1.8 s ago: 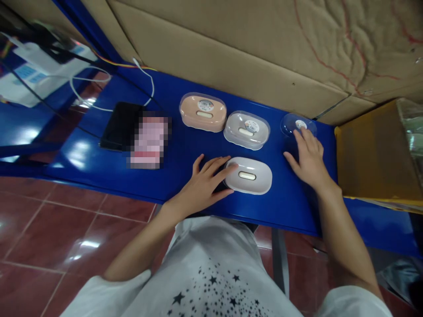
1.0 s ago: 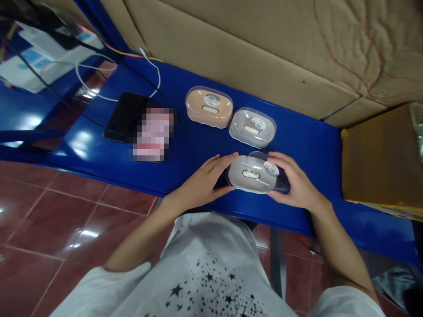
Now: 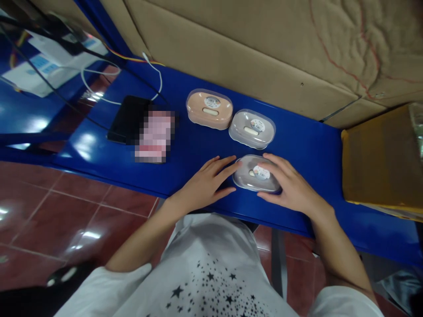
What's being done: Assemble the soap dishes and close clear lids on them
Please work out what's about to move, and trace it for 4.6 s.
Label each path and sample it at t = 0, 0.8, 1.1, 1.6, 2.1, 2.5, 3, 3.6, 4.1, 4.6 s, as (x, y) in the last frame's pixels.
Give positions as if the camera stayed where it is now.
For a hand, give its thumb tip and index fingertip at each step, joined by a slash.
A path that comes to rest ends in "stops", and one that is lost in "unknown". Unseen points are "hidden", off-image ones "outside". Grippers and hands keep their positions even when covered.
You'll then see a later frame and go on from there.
clear lid with sticker: (256, 173) (306, 144) stops
clear lid with sticker: (252, 127) (252, 127) (255, 138) (257, 115) (260, 117) stops
clear lid with sticker: (210, 106) (210, 106) (210, 106) (210, 106) (210, 106) (210, 106) (210, 106) (210, 106) (202, 113) (214, 102)
grey slotted soap tray: (256, 174) (305, 147) stops
grey slotted soap tray: (252, 130) (252, 130) (251, 147) (249, 143) (243, 156) (242, 155) (250, 146) (248, 137) (256, 136) (256, 136)
peach slotted soap tray: (210, 111) (210, 111) (210, 111) (210, 111) (210, 111) (210, 111) (210, 111) (210, 111) (204, 122) (204, 139)
cream soap dish base: (254, 174) hidden hidden hidden hidden (301, 150) stops
cream soap dish base: (251, 131) (251, 131) (250, 149) (248, 145) (243, 157) (241, 158) (241, 168) (242, 168) (248, 173) (248, 173)
cream soap dish base: (210, 112) (210, 112) (210, 112) (210, 112) (210, 112) (210, 112) (210, 112) (210, 112) (205, 123) (204, 140)
left hand: (234, 187)/(244, 164) (231, 182)/(240, 169) (232, 171)/(242, 157) (232, 162)/(237, 151) (229, 170)/(231, 155) (229, 166)/(231, 156) (230, 177)/(232, 160) (229, 177)/(231, 162) (206, 157)/(205, 140) (201, 154)/(206, 150)
right hand: (260, 193)/(257, 163) (256, 148)/(259, 115) (257, 157)/(254, 128) (258, 127)/(259, 108) (258, 134)/(258, 116) (244, 174)/(238, 160) (255, 159)/(251, 154) (233, 139)/(228, 124) (206, 122)/(202, 103) (218, 116)/(213, 104)

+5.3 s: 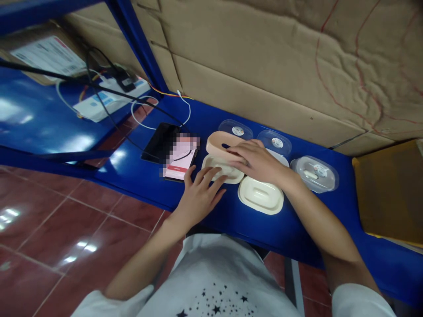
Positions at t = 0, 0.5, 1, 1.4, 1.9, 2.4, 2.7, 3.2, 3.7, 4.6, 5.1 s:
clear lid with sticker: (316, 173) (316, 173) (313, 173) (325, 157) (317, 153) stops
grey slotted soap tray: (315, 175) (315, 175) (315, 175) (315, 175) (316, 187) (330, 185) (314, 168) (312, 184) stops
peach slotted soap tray: (227, 146) (227, 150) (229, 151) (229, 151) (229, 151) (229, 151) (229, 151) (229, 151) (229, 151) (228, 149) (218, 173)
cream soap dish base: (223, 170) (220, 181) stops
left hand: (222, 188)/(228, 179) (213, 196)/(221, 194) (227, 198)/(233, 196) (236, 194)/(242, 192) (236, 195)/(241, 194) (236, 196)/(241, 196) (236, 196)/(241, 196) (236, 196)/(242, 194) (233, 197)/(239, 195) (218, 190)/(215, 166) (218, 189)/(205, 159)
right hand: (229, 163)/(222, 153) (239, 168)/(231, 164) (310, 187)/(314, 162) (318, 170)/(322, 148) (311, 188)/(313, 174) (326, 200)/(322, 187) (310, 179)/(303, 169) (310, 198)/(303, 183) (282, 211)/(270, 199) (237, 163)/(231, 159) (234, 193)/(223, 187)

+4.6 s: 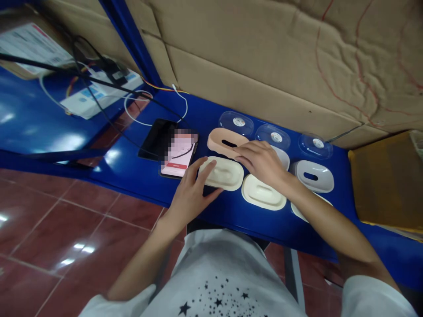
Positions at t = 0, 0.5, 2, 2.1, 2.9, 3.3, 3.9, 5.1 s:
clear lid with sticker: (236, 123) (236, 123) (225, 164) (224, 165) (223, 160) (228, 132) stops
grey slotted soap tray: (276, 158) (276, 158) (276, 158) (276, 158) (276, 158) (276, 158) (269, 159) (259, 181)
peach slotted soap tray: (228, 144) (220, 168) (221, 170) (221, 170) (222, 163) (227, 136) stops
cream soap dish base: (264, 192) (264, 192) (264, 192) (264, 192) (264, 192) (264, 192) (261, 188) (258, 182)
cream soap dish base: (221, 173) (219, 175) (222, 171) (222, 171) (223, 164) (227, 137) stops
left hand: (219, 185)/(216, 161) (219, 185)/(206, 154) (220, 184)/(208, 156) (220, 184)/(208, 156) (218, 183)/(215, 159) (217, 185)/(222, 167) (246, 197)/(246, 188) (239, 191)/(246, 177)
right hand: (237, 158)/(231, 154) (236, 187)/(224, 182) (233, 176)/(226, 156) (233, 178)/(226, 157) (231, 178)/(223, 158) (238, 146)/(235, 127) (278, 176)/(271, 170) (277, 158)/(278, 140)

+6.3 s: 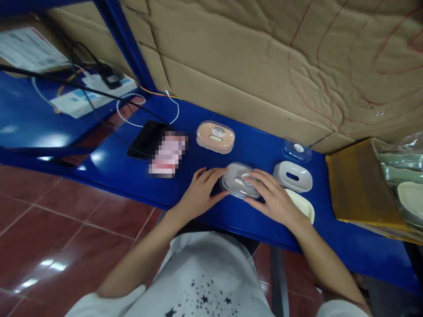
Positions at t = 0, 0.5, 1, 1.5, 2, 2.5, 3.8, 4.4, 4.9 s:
clear lid with sticker: (297, 151) (297, 151) (297, 151) (297, 151) (297, 151) (297, 151) (297, 151) (295, 155) (304, 162)
clear lid with sticker: (241, 179) (240, 178) (241, 179) (241, 181) (246, 183) (247, 184) (246, 181) (239, 170) (236, 167)
grey slotted soap tray: (293, 176) (293, 176) (293, 176) (293, 176) (293, 176) (300, 174) (286, 195) (283, 196) (283, 196)
grey slotted soap tray: (240, 181) (238, 180) (239, 181) (239, 183) (246, 185) (248, 186) (245, 184) (238, 171) (235, 169)
cream soap dish base: (301, 207) (301, 207) (301, 207) (301, 207) (301, 207) (301, 207) (284, 197) stops
cream soap dish base: (239, 182) (238, 181) (238, 182) (239, 184) (243, 185) (244, 185) (243, 184) (236, 172) (233, 170)
left hand: (227, 190)/(228, 171) (227, 189)/(229, 171) (228, 190)/(229, 172) (229, 192)/(230, 174) (229, 194)/(233, 176) (228, 192)/(233, 176) (227, 191)/(232, 175) (222, 184)/(225, 167) (220, 181)/(221, 164)
right hand: (247, 199)/(242, 179) (246, 197)/(241, 177) (247, 198)/(240, 178) (247, 199)/(240, 181) (301, 182)/(297, 173) (306, 187)/(302, 178) (281, 212)/(276, 198) (292, 169)/(299, 158) (300, 170)/(309, 160)

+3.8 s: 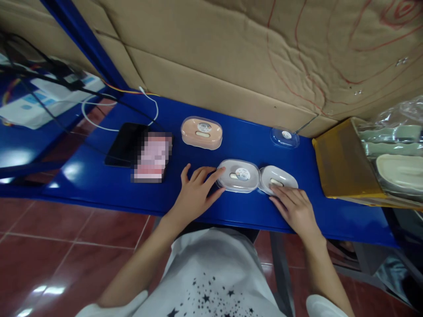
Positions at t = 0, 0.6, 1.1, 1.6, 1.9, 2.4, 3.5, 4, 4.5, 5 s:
clear lid with sticker: (285, 137) (284, 142) (292, 148) (278, 181) (277, 183) (275, 182) (273, 175) (271, 176) (270, 176) (279, 167)
clear lid with sticker: (238, 174) (230, 163) (227, 161) (227, 161) (226, 161) (226, 162) (229, 164) (230, 165) (234, 165) (240, 152)
grey slotted soap tray: (278, 181) (275, 183) (275, 183) (275, 183) (275, 184) (273, 183) (273, 177) (271, 178) (270, 178) (278, 169)
grey slotted soap tray: (237, 177) (229, 165) (225, 164) (225, 164) (225, 164) (225, 165) (227, 167) (229, 168) (233, 168) (239, 155)
cream soap dish base: (235, 177) (227, 166) (224, 165) (224, 165) (224, 165) (224, 165) (226, 167) (228, 169) (231, 168) (239, 157)
left hand: (221, 187)/(224, 170) (215, 180)/(216, 163) (213, 178)/(211, 161) (212, 178)/(211, 160) (212, 179)/(211, 160) (212, 179)/(211, 160) (214, 179)/(214, 162) (216, 180)/(216, 164) (218, 178)/(219, 157) (219, 154)/(221, 136)
right hand: (275, 199)/(269, 186) (282, 156)/(288, 145) (290, 156)/(297, 145) (277, 196)/(285, 182) (278, 197)/(283, 183) (275, 197)/(282, 182) (276, 193)/(282, 174) (268, 185)/(266, 161) (260, 189)/(258, 167) (260, 176)/(257, 158)

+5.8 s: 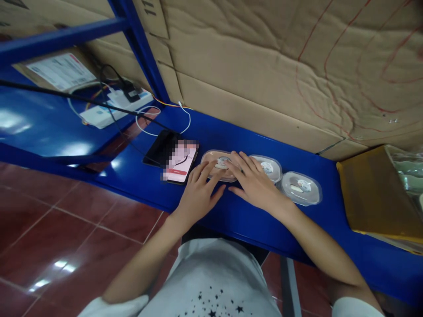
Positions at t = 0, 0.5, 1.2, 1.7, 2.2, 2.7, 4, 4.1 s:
clear lid with sticker: (266, 167) (266, 167) (266, 167) (266, 167) (266, 167) (266, 167) (266, 167) (254, 169)
clear lid with sticker: (220, 164) (224, 165) (225, 143) stops
peach slotted soap tray: (219, 166) (219, 169) (220, 172) (219, 172) (214, 179) (217, 185) (220, 166) (220, 165)
cream soap dish base: hidden (219, 170) (217, 172) (217, 172) (211, 181) (212, 197) (220, 200) (221, 200)
left hand: (222, 185)/(227, 171) (215, 185)/(217, 172) (216, 187)/(219, 179) (211, 184)/(214, 176) (199, 200)/(201, 184) (202, 202)/(200, 184) (212, 204)/(211, 189) (219, 211)/(218, 196)
right hand: (231, 186)/(222, 161) (226, 178)/(221, 159) (228, 154)/(226, 142) (218, 177)/(215, 171) (217, 193)/(208, 188) (218, 200)/(209, 192) (233, 178)/(226, 169) (245, 180)/(239, 160)

